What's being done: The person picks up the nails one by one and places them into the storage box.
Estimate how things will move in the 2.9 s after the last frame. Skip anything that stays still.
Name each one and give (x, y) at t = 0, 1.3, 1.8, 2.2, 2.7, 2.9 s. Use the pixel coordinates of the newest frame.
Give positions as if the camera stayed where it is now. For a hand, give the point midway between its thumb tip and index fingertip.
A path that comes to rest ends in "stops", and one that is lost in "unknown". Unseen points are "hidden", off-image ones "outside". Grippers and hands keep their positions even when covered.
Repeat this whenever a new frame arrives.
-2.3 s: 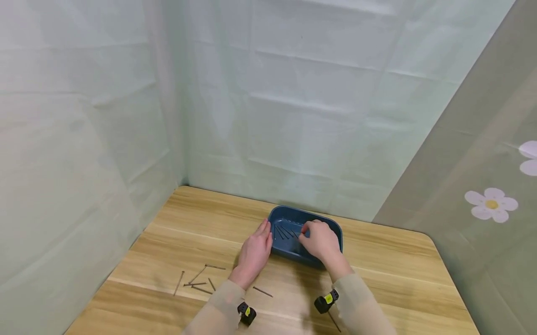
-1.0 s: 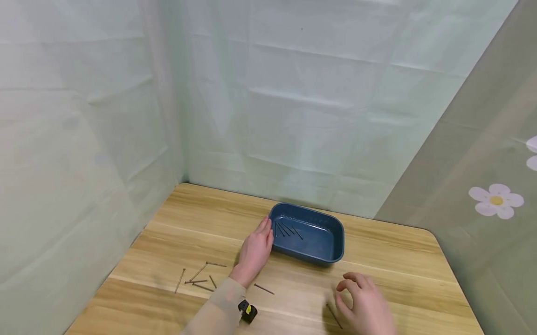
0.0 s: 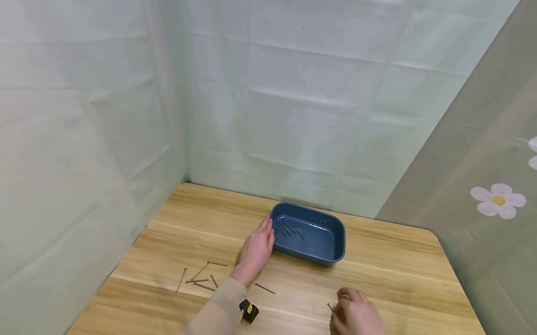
dark metal nail: (331, 310) (336, 288) (329, 260) (322, 250) (315, 238) (310, 233)
right hand: (327, 318) (331, 296) (326, 266) (320, 256) (309, 244) (305, 241)

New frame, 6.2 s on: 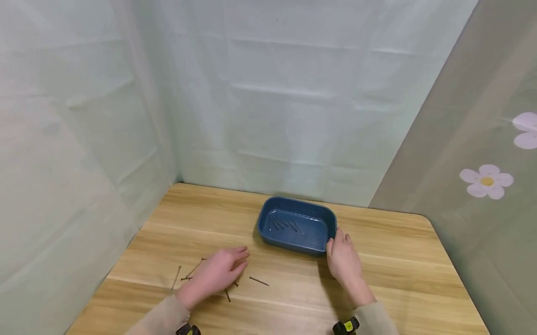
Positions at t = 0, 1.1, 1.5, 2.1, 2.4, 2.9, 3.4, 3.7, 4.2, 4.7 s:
dark metal nail: (259, 281) (261, 282) (260, 283) (264, 276) (271, 262) (288, 233) stops
left hand: (239, 260) (246, 282) (245, 282) (250, 275) (257, 261) (273, 235) (274, 232) (274, 232) (273, 232) (277, 232)

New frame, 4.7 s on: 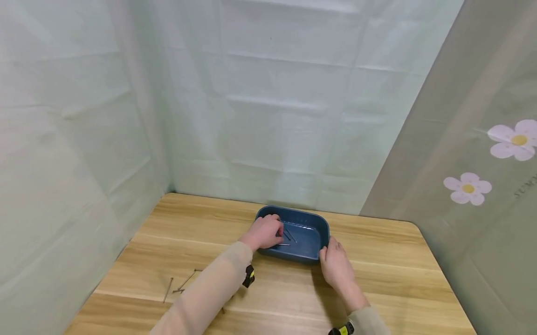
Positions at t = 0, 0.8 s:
left hand: (272, 240) (243, 243)

